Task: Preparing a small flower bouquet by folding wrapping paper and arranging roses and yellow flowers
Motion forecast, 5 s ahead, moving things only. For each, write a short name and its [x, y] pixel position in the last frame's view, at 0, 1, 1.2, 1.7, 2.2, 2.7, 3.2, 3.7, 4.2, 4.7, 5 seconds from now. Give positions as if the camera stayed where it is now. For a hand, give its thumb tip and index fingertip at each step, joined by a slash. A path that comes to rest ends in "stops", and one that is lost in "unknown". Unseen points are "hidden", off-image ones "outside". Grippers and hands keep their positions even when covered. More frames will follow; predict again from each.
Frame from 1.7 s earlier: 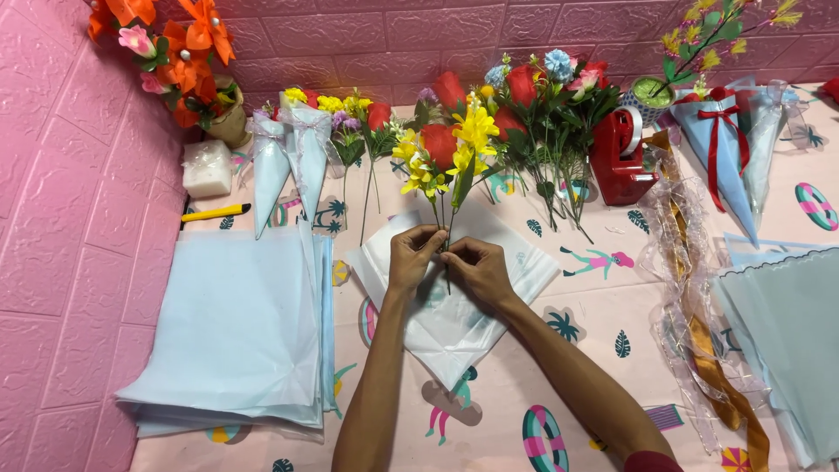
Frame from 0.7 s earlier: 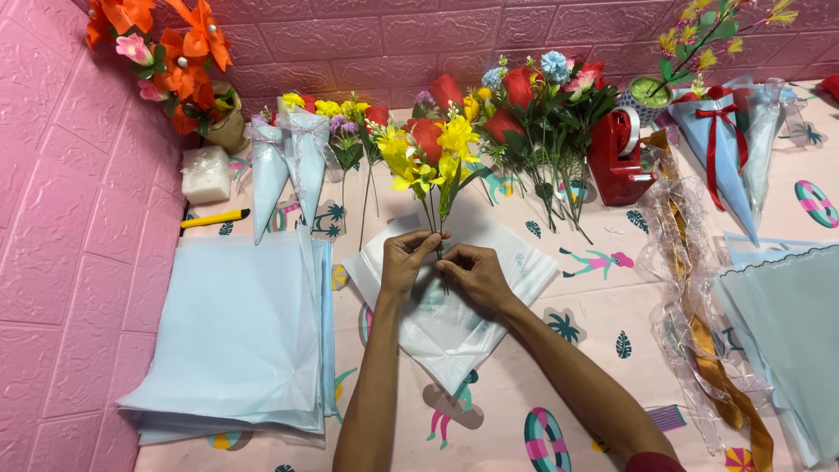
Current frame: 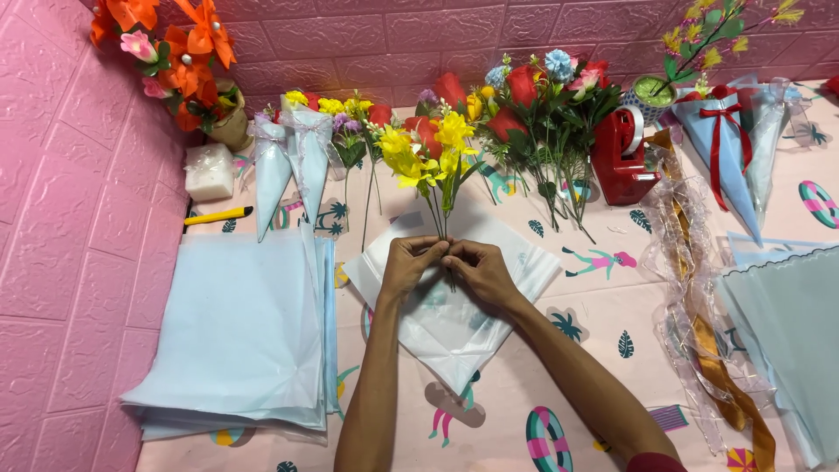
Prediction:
bunch of yellow flowers with a red rose: [434, 172] [465, 180] [466, 180] [461, 180] [477, 181] [473, 179] [455, 181] [463, 179] [444, 179] [451, 182] [453, 184]
left hand: [453, 241]/[453, 237] [465, 252]/[469, 245] [466, 255]/[469, 248] [462, 257]/[469, 252] [472, 260]/[472, 254] [475, 256]/[478, 254] [469, 259]/[473, 254] [468, 254]/[472, 248] [469, 254]/[472, 249] [463, 259]/[469, 259] [464, 259]/[470, 259]
right hand: [439, 258]/[440, 264] [464, 237]/[461, 241] [464, 237]/[460, 242] [454, 244]/[452, 249] [461, 237]/[459, 245] [463, 235]/[455, 233] [454, 239]/[442, 247] [459, 238]/[453, 242] [467, 232]/[455, 228] [653, 165]/[646, 172] [651, 161]/[652, 164]

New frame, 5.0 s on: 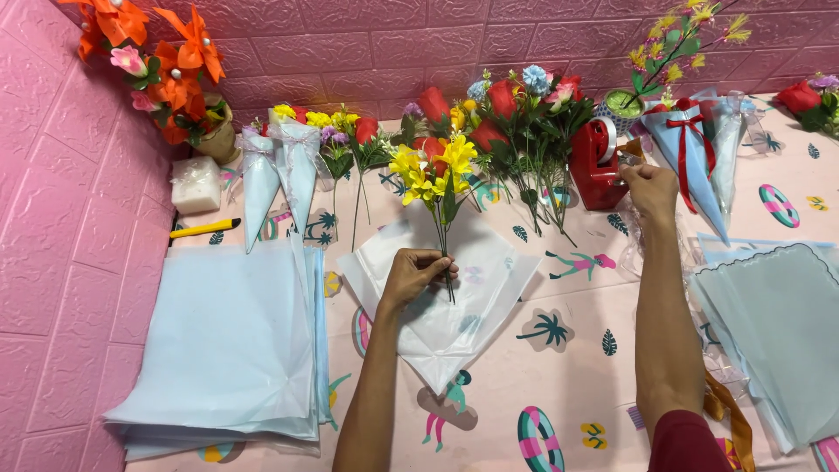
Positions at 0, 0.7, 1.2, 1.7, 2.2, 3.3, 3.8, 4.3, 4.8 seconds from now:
strip of clear tape: hidden [605, 176] [463, 230] [450, 239] [449, 242] hidden hidden hidden hidden
right hand: [622, 166]/[623, 169] [606, 177]/[610, 175] [457, 250]/[453, 222] [447, 250]/[451, 235] [438, 247]/[449, 234] [443, 248]/[444, 248] [441, 250]/[441, 250] [438, 245]/[446, 228] [428, 264]/[439, 255]

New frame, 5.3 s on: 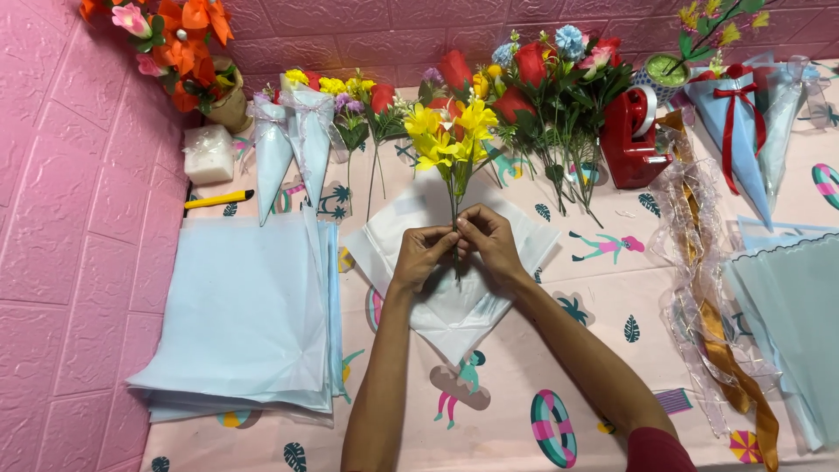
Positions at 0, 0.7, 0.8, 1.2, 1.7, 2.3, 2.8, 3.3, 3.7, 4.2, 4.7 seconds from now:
bunch of yellow flowers with a red rose: [452, 157] [452, 159] [452, 158] [462, 158] [438, 175] [432, 178] [424, 180] [421, 182] [426, 181] [434, 173] [430, 171]
left hand: [461, 232]/[467, 229] [461, 237]/[466, 236] [461, 235]/[466, 232] [470, 242]/[474, 235] [442, 222]/[440, 213] [440, 221]/[437, 214] [436, 219]/[431, 210] [434, 220]/[430, 214] [436, 220]/[430, 210] [450, 224]/[437, 202] [448, 223]/[435, 205]
right hand: [458, 220]/[456, 225] [454, 225]/[459, 209] [458, 222]/[469, 207] [460, 227]/[453, 235] [440, 237]/[443, 243] [442, 239]/[448, 246] [438, 241]/[435, 239] [435, 239]/[432, 245] [439, 252]/[435, 252] [442, 243]/[441, 246] [446, 254]/[443, 254]

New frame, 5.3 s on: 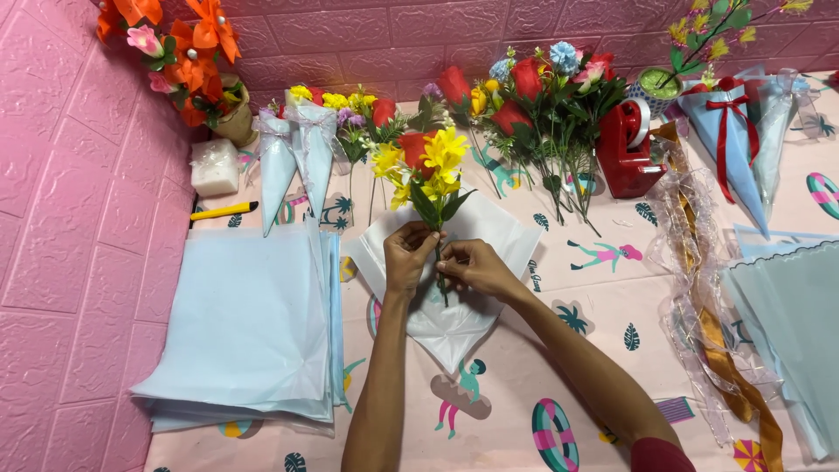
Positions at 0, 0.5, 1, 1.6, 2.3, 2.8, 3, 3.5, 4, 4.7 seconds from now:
bunch of yellow flowers with a red rose: [429, 187] [478, 150] [439, 193] [452, 194] [451, 198] [450, 198] [450, 197] [451, 198] [456, 200] [458, 201]
folded white wrapping paper: [444, 271] [456, 248] stops
left hand: [440, 232]/[437, 224] [457, 259]/[454, 232] [451, 251]/[445, 232] [460, 265]/[453, 228] [461, 263]/[453, 233] [459, 270]/[452, 234] [457, 269]/[451, 234] [460, 268]/[452, 233] stops
right hand: [438, 268]/[435, 269] [463, 233]/[458, 232] [455, 265]/[455, 260] [455, 268]/[452, 246] [456, 269]/[453, 245] [456, 271]/[449, 245] [453, 270]/[451, 239] [455, 275]/[451, 243] [456, 279]/[457, 252] [458, 290]/[461, 254]

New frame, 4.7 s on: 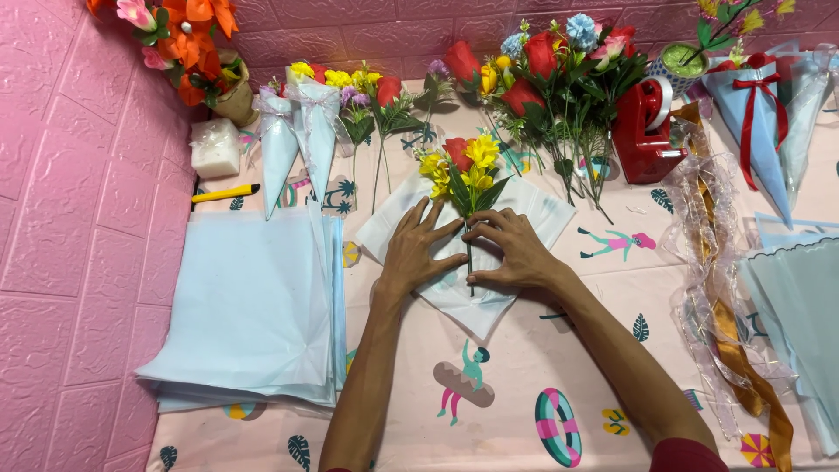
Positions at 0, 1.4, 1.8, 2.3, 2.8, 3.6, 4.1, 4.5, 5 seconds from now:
bunch of yellow flowers with a red rose: [465, 186] [468, 185] [469, 187] [468, 187] [468, 185] [450, 172] [460, 164] [450, 161] [450, 164]
left hand: [470, 258]/[463, 220] [474, 265]/[470, 222] [479, 275]/[469, 223] [474, 275]/[470, 223] [476, 272]/[469, 218] [462, 224]/[451, 209] [469, 235]/[464, 212] stops
right hand: [463, 279]/[468, 242] [460, 277]/[467, 243] [471, 283]/[469, 254] [465, 283]/[471, 255] [467, 281]/[473, 245] [474, 258]/[472, 244] [464, 263]/[465, 262] [465, 262]/[464, 262] [462, 267]/[462, 268]

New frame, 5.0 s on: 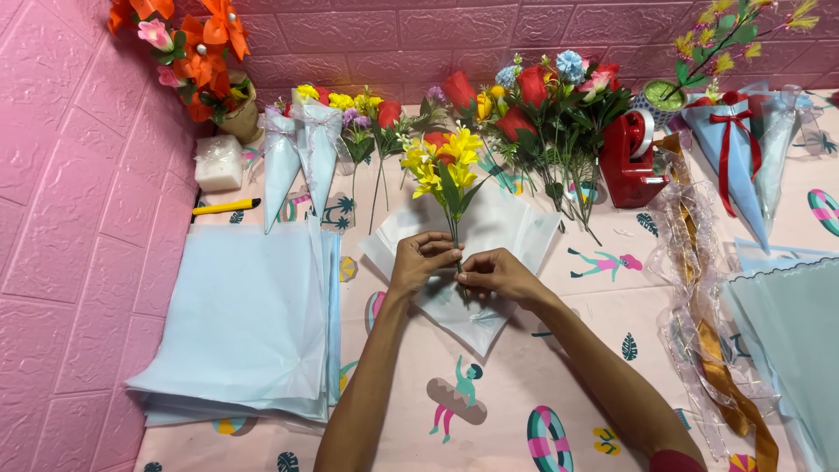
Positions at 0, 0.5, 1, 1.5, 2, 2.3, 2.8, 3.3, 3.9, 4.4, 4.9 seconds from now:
bunch of yellow flowers with a red rose: [447, 184] [449, 180] [452, 188] [453, 188] [454, 193] [457, 197] [456, 196] [453, 197] [459, 202] stops
right hand: [456, 281]/[456, 283] [455, 281]/[454, 280] [459, 282]/[459, 274] [462, 282]/[463, 266] [459, 283]/[461, 264] [459, 282]/[461, 264] [455, 283]/[458, 252] [456, 285]/[455, 238] [452, 287]/[456, 243] [456, 291]/[459, 247] [456, 293]/[458, 250]

